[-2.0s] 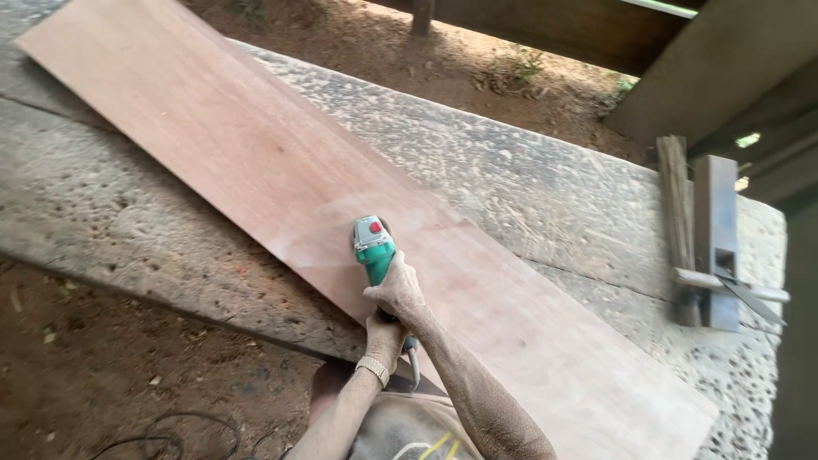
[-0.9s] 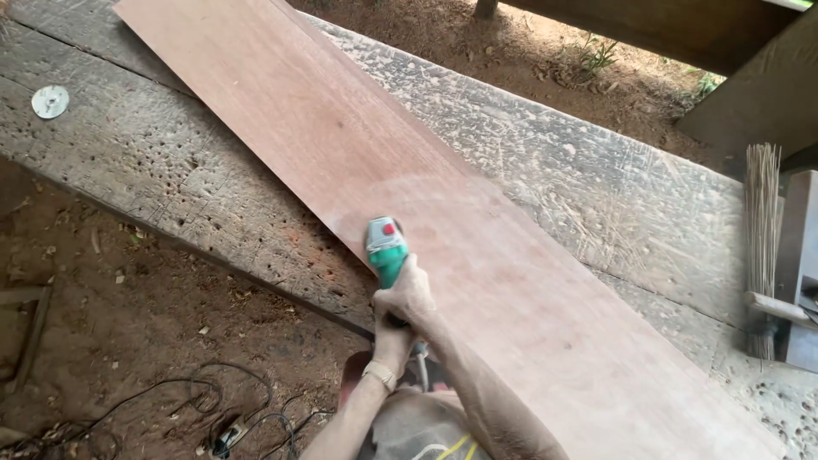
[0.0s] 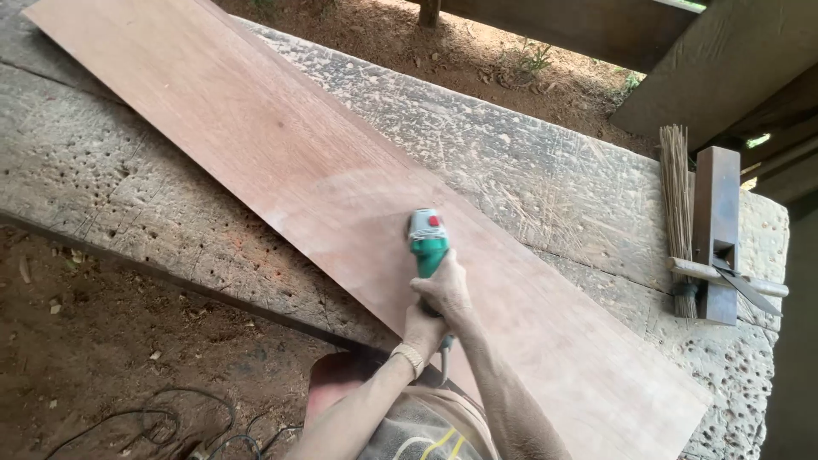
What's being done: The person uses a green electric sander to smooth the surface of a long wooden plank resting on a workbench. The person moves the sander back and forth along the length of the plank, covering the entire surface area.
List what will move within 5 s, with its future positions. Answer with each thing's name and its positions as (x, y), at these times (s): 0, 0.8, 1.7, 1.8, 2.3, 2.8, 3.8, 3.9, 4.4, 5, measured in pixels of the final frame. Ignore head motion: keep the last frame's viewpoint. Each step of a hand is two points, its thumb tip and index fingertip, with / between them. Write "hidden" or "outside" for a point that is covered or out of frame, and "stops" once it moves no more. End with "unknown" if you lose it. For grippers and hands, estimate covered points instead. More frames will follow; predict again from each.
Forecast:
green electric sander: (428, 247) (355, 285) (417, 276) (429, 276) (338, 239) (258, 207) (389, 174) (379, 176) (313, 182) (261, 213)
left hand: (460, 311)/(449, 310) (400, 348)/(384, 337) (449, 348)/(432, 340) (451, 350)/(436, 341) (369, 308)/(351, 289) (300, 267)/(300, 263) (413, 234)/(401, 230) (403, 234)/(391, 231) (352, 236)/(344, 238) (302, 265)/(303, 266)
right hand: (414, 282)/(443, 261) (347, 328)/(371, 296) (402, 313)/(429, 293) (409, 310)/(439, 293) (323, 273)/(349, 251) (245, 240)/(273, 217) (374, 205)/(400, 187) (366, 207)/(391, 187) (305, 216)/(330, 196) (252, 243)/(275, 217)

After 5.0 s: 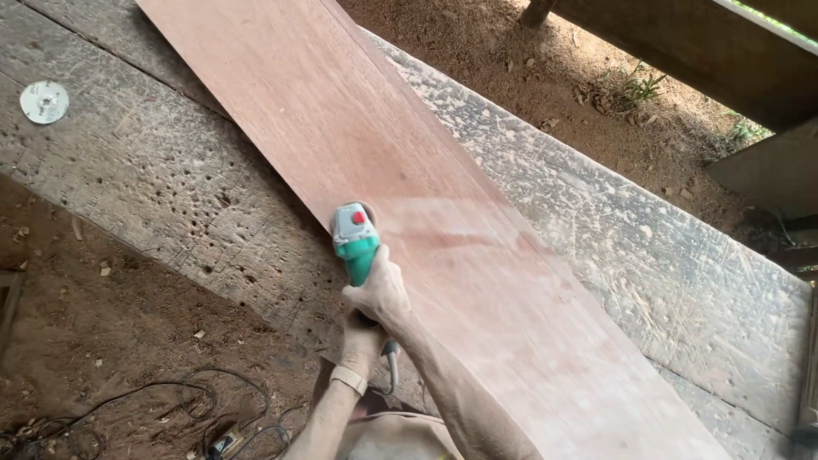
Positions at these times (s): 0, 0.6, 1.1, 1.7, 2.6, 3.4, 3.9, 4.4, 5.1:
green electric sander: (357, 245) (496, 251) (514, 251) (354, 263) (461, 265) (423, 260) (323, 222) (311, 200) (413, 211)
left hand: (389, 308)/(386, 305) (511, 328)/(497, 319) (526, 335)/(511, 319) (396, 334)/(383, 330) (487, 341)/(469, 328) (430, 341)/(416, 326) (345, 299)/(336, 285) (344, 271)/(339, 269) (425, 280)/(419, 275)
right hand: (350, 287)/(376, 258) (477, 287)/(507, 269) (490, 289)/(520, 273) (350, 310)/(374, 279) (450, 307)/(477, 283) (398, 296)/(432, 281) (295, 257)/(331, 231) (294, 238)/(326, 215) (395, 246)/(426, 225)

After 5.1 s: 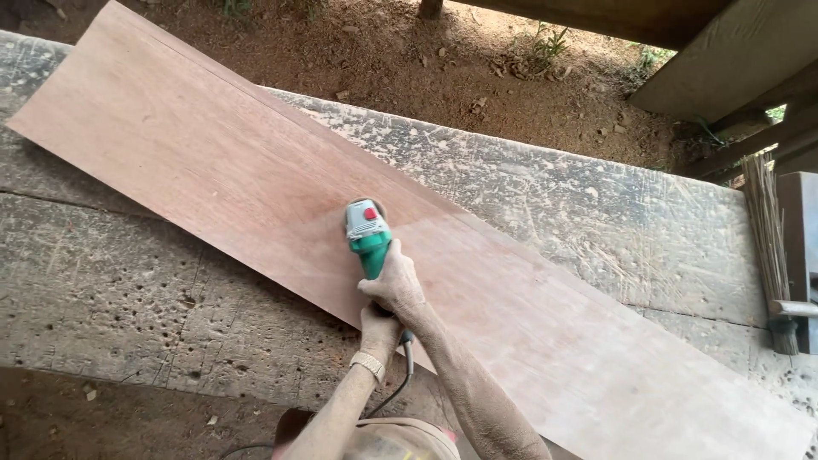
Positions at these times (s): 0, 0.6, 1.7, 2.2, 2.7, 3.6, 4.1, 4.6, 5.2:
green electric sander: (371, 240) (428, 238) (305, 270) (399, 257) (405, 256) (245, 251) (321, 230) (431, 216) (356, 217)
left hand: (407, 301)/(400, 297) (451, 315)/(436, 301) (353, 332)/(344, 327) (427, 328)/(415, 320) (429, 335)/(417, 321) (300, 308)/(291, 307) (367, 293)/(357, 289) (452, 287)/(440, 279) (397, 281)/(383, 278)
right hand: (364, 282)/(388, 250) (408, 274)/(439, 250) (298, 315)/(323, 283) (382, 298)/(411, 273) (388, 294)/(417, 270) (240, 295)/(266, 263) (314, 271)/(341, 241) (411, 252)/(441, 232) (346, 256)/(373, 233)

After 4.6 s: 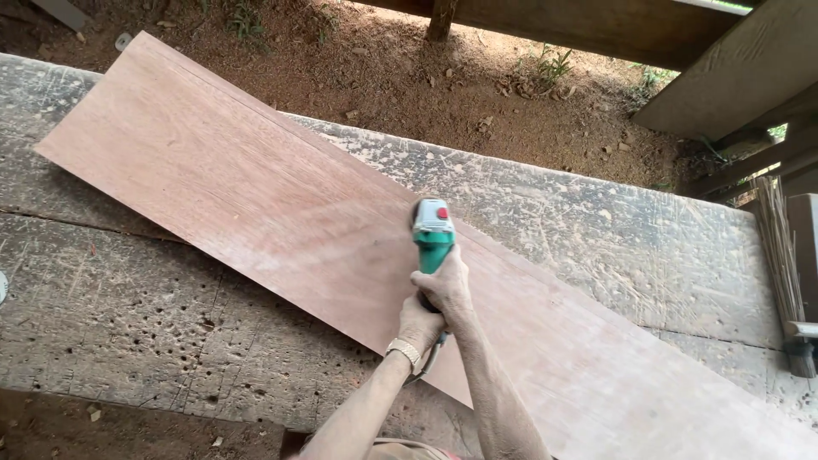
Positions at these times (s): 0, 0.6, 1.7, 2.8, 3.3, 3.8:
green electric sander: (433, 236) (359, 240) (276, 252) (407, 242) (287, 283) (356, 275)
left hand: (456, 308)/(444, 300) (401, 303)/(387, 299) (330, 312)/(323, 312) (440, 314)/(424, 303) (344, 341)/(330, 333) (391, 344)/(381, 337)
right hand: (415, 273)/(444, 252) (350, 280)/(376, 255) (275, 295)/(300, 263) (393, 279)/(420, 256) (283, 327)/(307, 293) (341, 317)/(369, 292)

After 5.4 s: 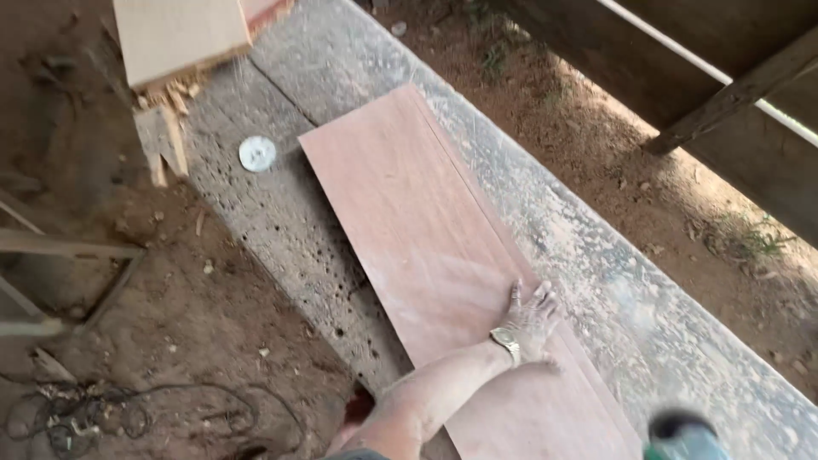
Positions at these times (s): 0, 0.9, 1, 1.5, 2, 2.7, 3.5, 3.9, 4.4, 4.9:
green electric sander: (684, 441) (338, 276) (340, 271) (420, 286) (532, 312) (436, 297) (335, 264) (386, 278) (489, 312) (491, 318)
long reddish wooden plank: (530, 390) outside stops
left hand: (558, 363)/(558, 296) (377, 350)/(352, 334) (381, 348)/(355, 325) (450, 367)/(431, 346) (543, 397)/(518, 370) (442, 380)/(420, 355) (352, 345)/(337, 313) (395, 349)/(396, 336) (491, 397)/(471, 365) (483, 407)/(462, 370)
right hand: (594, 444)/(624, 427) (329, 312)/(348, 285) (330, 307)/(353, 283) (406, 321)/(430, 303) (506, 342)/(537, 327) (412, 328)/(443, 313) (310, 293)/(341, 278) (366, 313)/(395, 296) (461, 338)/(495, 331) (458, 343)/(491, 342)

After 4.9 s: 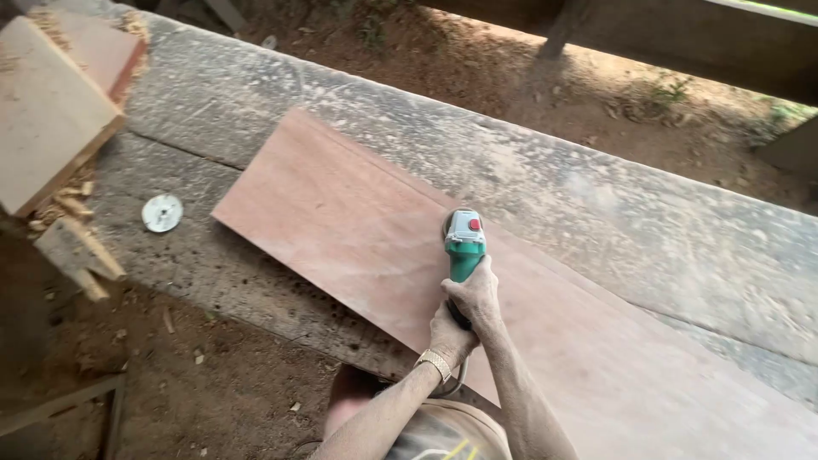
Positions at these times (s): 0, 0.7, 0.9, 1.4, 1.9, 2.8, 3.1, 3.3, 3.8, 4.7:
green electric sander: (464, 247) (289, 265) (251, 262) (347, 242) (471, 234) (337, 235) (273, 247) (231, 248) (334, 218) (468, 230)
left hand: (493, 325)/(462, 305) (338, 324)/(313, 306) (305, 319)/(296, 313) (391, 312)/(374, 294) (497, 305)/(469, 282) (369, 297)/(360, 283) (307, 319)/(314, 308) (280, 303)/(280, 295) (379, 289)/(366, 276) (490, 304)/(462, 287)
right hand: (446, 282)/(474, 267) (277, 302)/(302, 277) (244, 301)/(265, 270) (339, 280)/(363, 257) (450, 266)/(482, 248) (325, 272)/(351, 249) (259, 284)/(283, 255) (228, 282)/(251, 254) (326, 253)/(352, 231) (447, 259)/(475, 243)

